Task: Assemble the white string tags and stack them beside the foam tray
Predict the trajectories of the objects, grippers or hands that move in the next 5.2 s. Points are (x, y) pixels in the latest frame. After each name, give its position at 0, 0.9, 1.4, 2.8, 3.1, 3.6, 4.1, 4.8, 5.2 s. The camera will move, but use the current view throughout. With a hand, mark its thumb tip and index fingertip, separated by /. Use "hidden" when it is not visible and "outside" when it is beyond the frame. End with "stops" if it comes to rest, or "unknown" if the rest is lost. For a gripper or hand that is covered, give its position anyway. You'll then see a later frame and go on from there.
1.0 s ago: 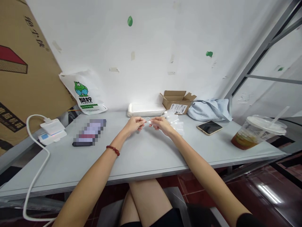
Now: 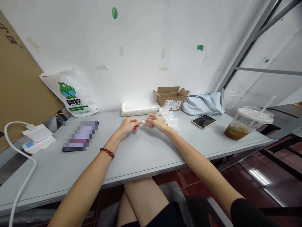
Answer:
white string tag: (143, 122) (142, 122) (131, 125) hidden hidden hidden hidden hidden hidden
left hand: (144, 121)/(140, 125) (142, 123)/(138, 127) (127, 127)/(124, 129) (137, 119)/(136, 119) (138, 117)/(136, 120) (139, 117)/(138, 117) (137, 117)/(135, 115) stops
right hand: (144, 121)/(148, 118) (143, 120)/(147, 120) (162, 115)/(156, 112) (148, 113)/(149, 114) stops

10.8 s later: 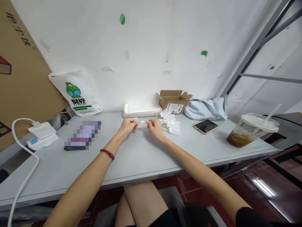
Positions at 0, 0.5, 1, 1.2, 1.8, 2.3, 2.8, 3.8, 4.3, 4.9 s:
white string tag: (143, 122) (142, 119) (142, 122) (144, 124) (133, 126) (133, 127) hidden hidden hidden hidden
white string tag: hidden hidden hidden hidden hidden (164, 114) (156, 114) (149, 117) (148, 118) (146, 122)
left hand: (140, 122)/(139, 125) (138, 114)/(137, 118) (140, 123)/(138, 126) (140, 125)/(138, 128) (129, 128)/(125, 130) (131, 123)/(128, 124) (140, 122)/(139, 121) (145, 119)/(144, 121) (145, 119)/(144, 121) (145, 123)/(142, 129)
right hand: (147, 120)/(146, 123) (146, 116)/(145, 123) (146, 118)/(148, 125) (149, 118)/(148, 121) (171, 120)/(165, 118) (172, 118)/(166, 115) (161, 113)/(158, 111) (153, 116)/(152, 115) (153, 116)/(152, 116) (152, 119)/(150, 119)

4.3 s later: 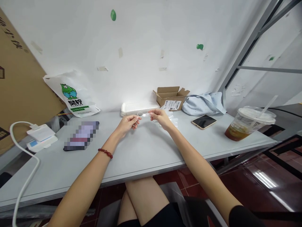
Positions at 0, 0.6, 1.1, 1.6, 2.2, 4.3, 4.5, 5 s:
white string tag: (145, 115) (143, 120) (144, 119) (144, 118) (131, 114) hidden hidden hidden
left hand: (141, 116)/(141, 119) (142, 121)/(139, 127) (142, 122)/(139, 126) (141, 119)/(140, 125) (128, 115)/(127, 118) unknown
right hand: (150, 113)/(149, 113) (148, 116)/(147, 117) (148, 117)/(147, 118) (148, 115)/(147, 117) (147, 116)/(148, 118) (157, 113)/(152, 114) (160, 113)/(157, 114) (162, 120)/(157, 118)

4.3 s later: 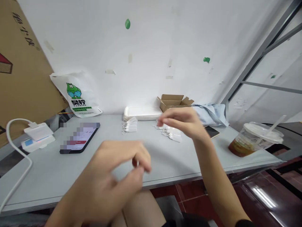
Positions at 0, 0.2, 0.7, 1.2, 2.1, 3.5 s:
white string tag: hidden hidden (161, 126) (150, 124) (148, 129) (148, 128)
right hand: (165, 122)/(159, 123) (164, 120)/(160, 121) (165, 128)/(159, 124) (152, 127)/(149, 124) (149, 129)/(148, 124) (150, 128)/(149, 125)

